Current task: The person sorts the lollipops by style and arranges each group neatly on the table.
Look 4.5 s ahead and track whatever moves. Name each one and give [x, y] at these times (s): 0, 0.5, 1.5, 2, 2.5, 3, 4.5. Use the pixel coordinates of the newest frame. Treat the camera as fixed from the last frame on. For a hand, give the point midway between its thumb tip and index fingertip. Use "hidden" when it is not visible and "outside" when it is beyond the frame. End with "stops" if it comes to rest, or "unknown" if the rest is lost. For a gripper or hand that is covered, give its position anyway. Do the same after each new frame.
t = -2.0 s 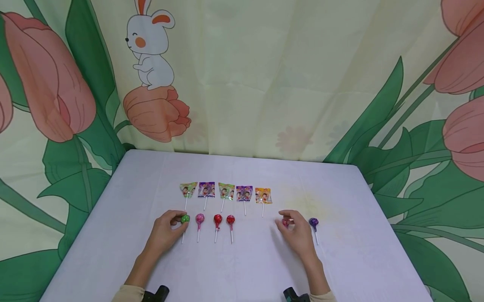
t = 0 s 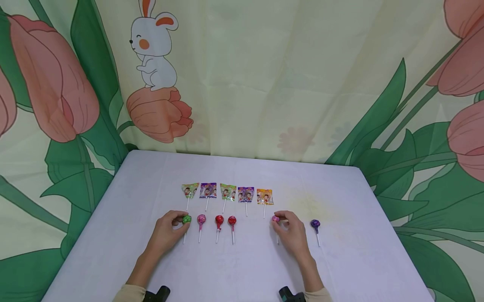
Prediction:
pink round lollipop: [275, 221] [262, 218] [245, 221] stops
right hand: [276, 220] [262, 218] [245, 221] [246, 222] [258, 223] [269, 226] [300, 225]

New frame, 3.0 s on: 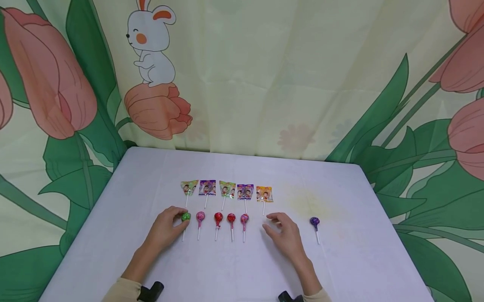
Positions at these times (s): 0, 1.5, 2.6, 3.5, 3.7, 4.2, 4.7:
purple round lollipop: [315, 222] hidden [316, 221] [316, 222] [316, 222] [306, 219] [294, 219]
right hand: [268, 223] [299, 223] [317, 218] [317, 221] [316, 221] [308, 218] [295, 217]

